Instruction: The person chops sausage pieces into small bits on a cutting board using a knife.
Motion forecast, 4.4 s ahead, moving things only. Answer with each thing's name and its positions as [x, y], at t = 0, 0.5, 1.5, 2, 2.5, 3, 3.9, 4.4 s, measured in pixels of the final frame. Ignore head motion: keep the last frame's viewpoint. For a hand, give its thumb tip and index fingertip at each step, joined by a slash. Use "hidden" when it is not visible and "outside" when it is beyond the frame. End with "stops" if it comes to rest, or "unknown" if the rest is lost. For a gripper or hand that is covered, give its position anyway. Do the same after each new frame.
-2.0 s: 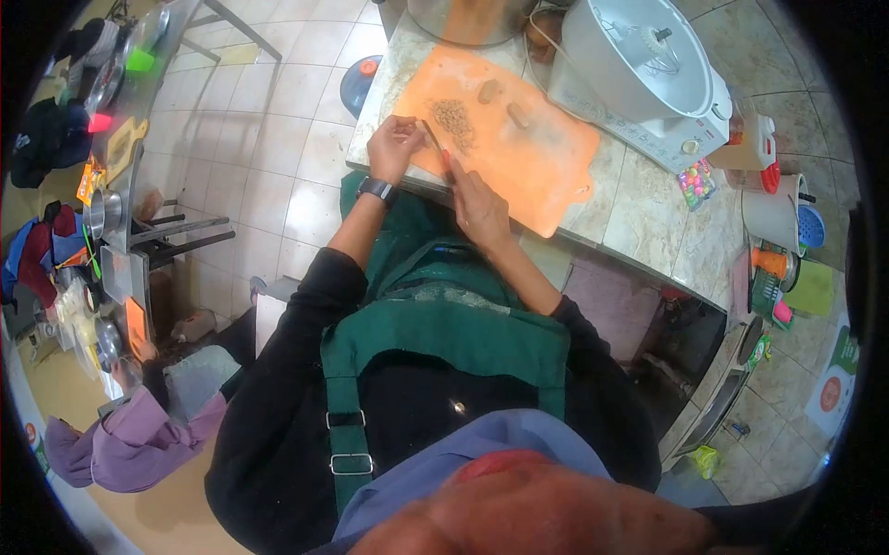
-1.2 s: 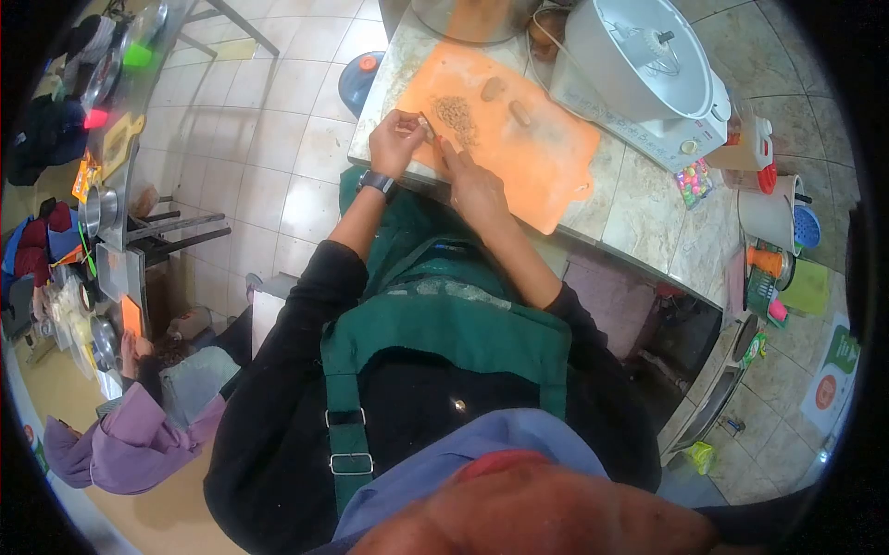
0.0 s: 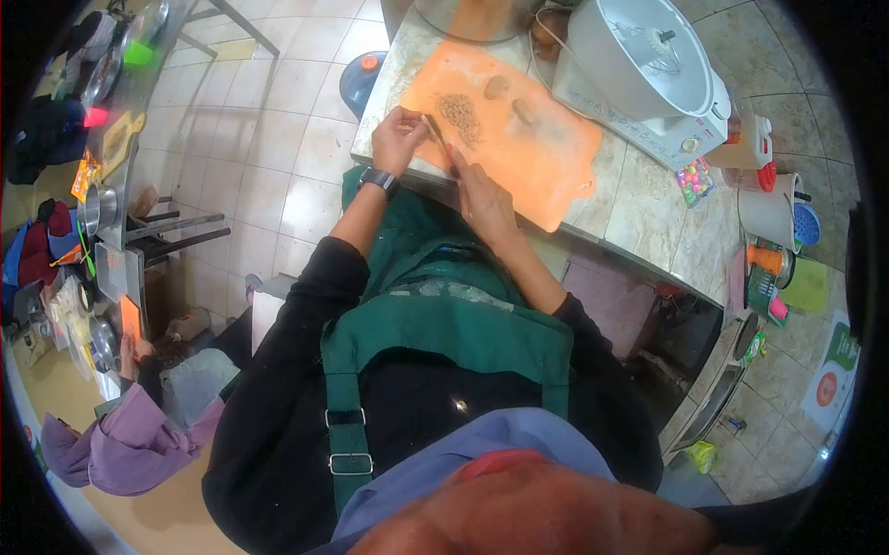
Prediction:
red-handled utility knife: [447, 153] [441, 141] [451, 155] [448, 150] [444, 145] [444, 145] [497, 180] [493, 184]
right hand: [461, 185]/[454, 147] [457, 169]/[446, 135] [466, 186]/[460, 149] [464, 183]/[454, 147] [462, 176]/[449, 141] [459, 174]/[448, 140] [504, 212]/[509, 180] [500, 214]/[505, 181]

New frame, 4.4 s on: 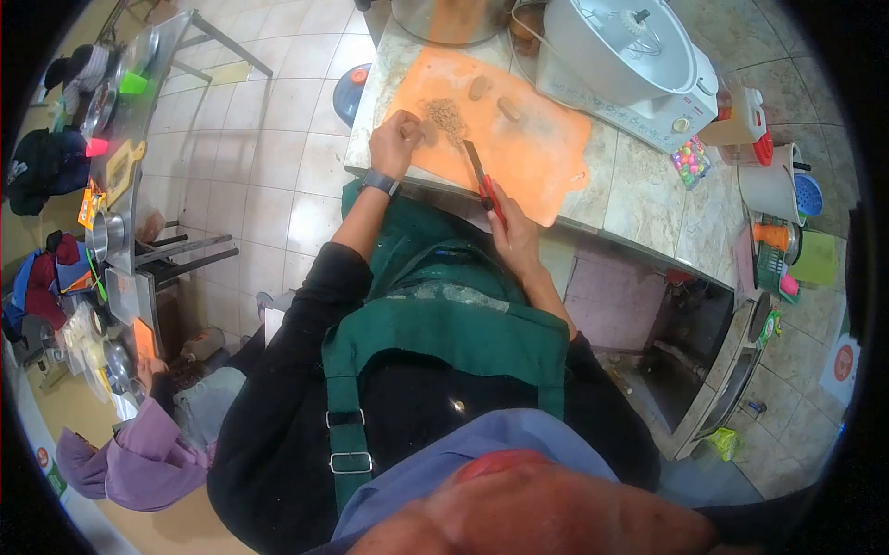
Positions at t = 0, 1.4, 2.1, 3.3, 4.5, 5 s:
red-handled utility knife: [483, 183] [437, 157] [432, 156] stops
right hand: [493, 212]/[495, 179] [451, 189]/[446, 153] [450, 196]/[440, 154] [448, 195]/[441, 155] [449, 196]/[441, 158] [444, 194]/[434, 154]

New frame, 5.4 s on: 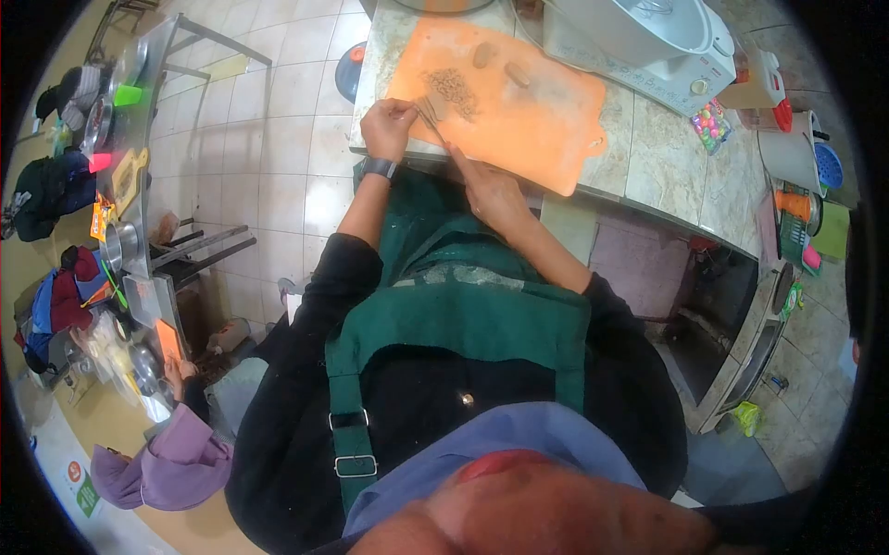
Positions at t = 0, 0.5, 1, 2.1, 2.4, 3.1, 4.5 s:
red-handled utility knife: [446, 144] [471, 151] [508, 142] [454, 151] [446, 145] [443, 142] [437, 143]
left hand: [415, 107]/[408, 106] [424, 107]/[416, 98] [441, 108]/[430, 98] [422, 130]/[411, 117] [423, 126]/[412, 110] [419, 122]/[409, 113] [415, 122]/[409, 120]
right hand: [468, 183]/[453, 142] [491, 186]/[483, 147] [518, 177]/[520, 140] [474, 183]/[464, 144] [470, 179]/[453, 144] [465, 178]/[450, 140] [460, 184]/[446, 142]

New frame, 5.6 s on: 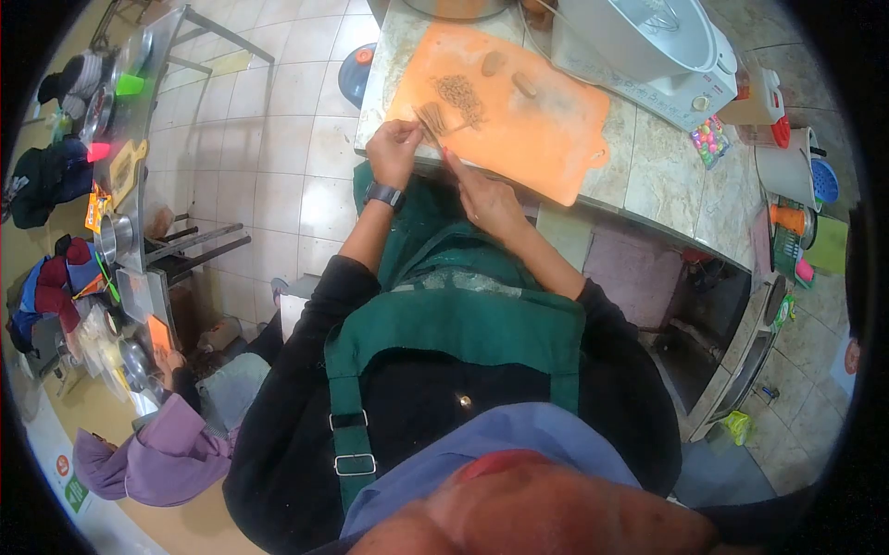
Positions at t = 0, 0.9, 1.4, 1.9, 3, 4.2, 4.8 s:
red-handled utility knife: [444, 150] [462, 164] [470, 163] [491, 155] [517, 148] [513, 150] [505, 159]
brown sausage piece: [429, 119] [431, 116] [434, 115] [441, 117] [453, 109] [446, 110] [444, 111]
left hand: [419, 129]/[414, 127] [420, 123]/[416, 122] [432, 121]/[421, 113] [457, 128]/[440, 104] [468, 121]/[475, 116] [453, 126]/[435, 94] [455, 120]/[443, 108]
right hand: [462, 191]/[451, 150] [482, 199]/[470, 160] [493, 197]/[481, 158] [506, 191]/[502, 155] [527, 183]/[529, 149] [524, 184]/[524, 151] [528, 191]/[516, 157]

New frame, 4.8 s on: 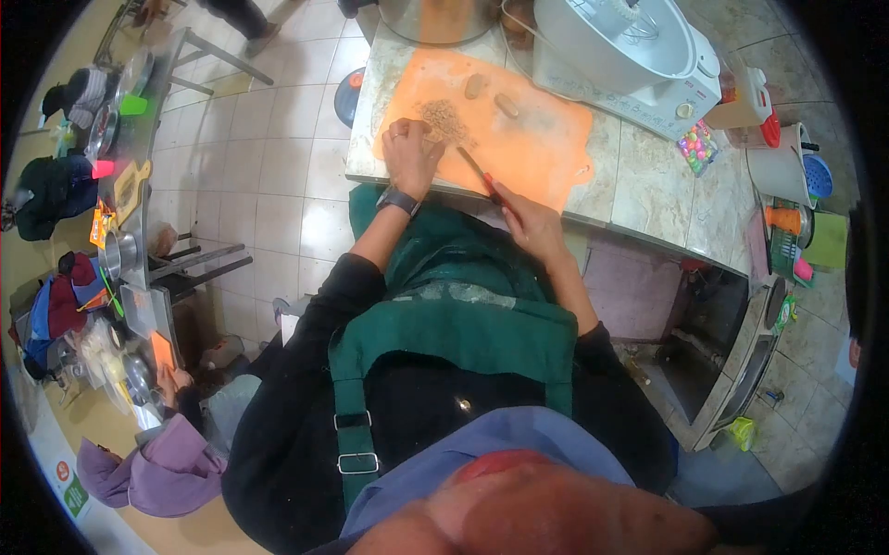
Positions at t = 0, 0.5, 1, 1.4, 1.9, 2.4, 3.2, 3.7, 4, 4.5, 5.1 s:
red-handled utility knife: [488, 180] [491, 176] [487, 175] [485, 176] [477, 178] [464, 170] [462, 169] [463, 169] [464, 169] [464, 170] [458, 174]
left hand: [440, 144]/[428, 132] [433, 147]/[429, 140] [426, 173]/[423, 147] [430, 158]/[422, 140] [430, 157]/[427, 142] [429, 159]/[424, 146] [417, 164]/[411, 151] [407, 171]/[404, 145] [404, 167]/[405, 144] [418, 164]/[413, 140] [427, 161]/[421, 136]
right hand: [511, 210]/[498, 178] [510, 207]/[502, 173] [506, 207]/[500, 175] [505, 208]/[497, 173] [497, 210]/[489, 176] [482, 203]/[474, 171] [481, 205]/[471, 171] [481, 203]/[474, 172] [482, 203]/[474, 169] [481, 204]/[474, 171] [472, 204]/[471, 170]

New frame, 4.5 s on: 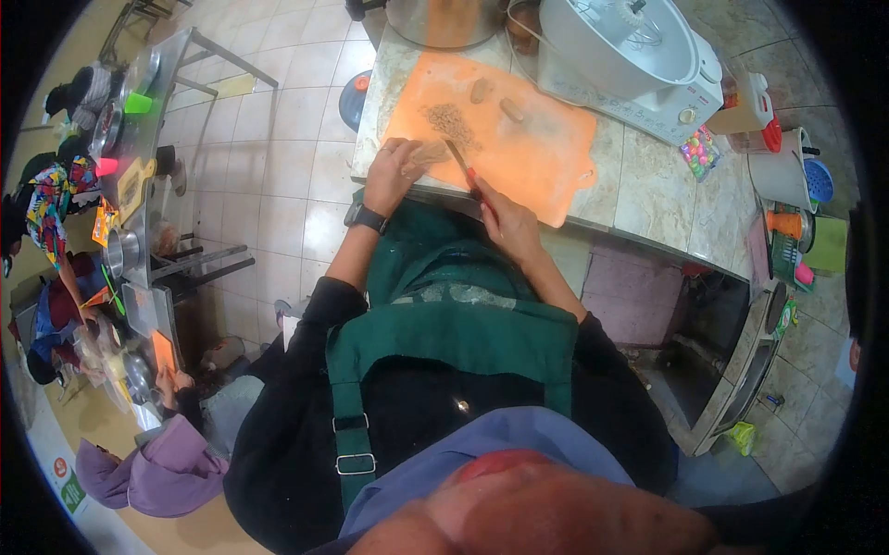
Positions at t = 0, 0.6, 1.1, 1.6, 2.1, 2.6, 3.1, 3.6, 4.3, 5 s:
red-handled utility knife: [469, 173] [464, 178] [454, 167] [458, 171] [453, 169] [449, 166] [448, 166] [449, 166] [440, 161] [446, 170]
right hand: [485, 207]/[479, 175] [477, 208]/[476, 174] [468, 201]/[464, 168] [473, 203]/[472, 172] [466, 203]/[465, 172] [467, 198]/[462, 169] [466, 199]/[461, 166] [468, 202]/[459, 165] [460, 199]/[447, 160] [466, 206]/[454, 169]

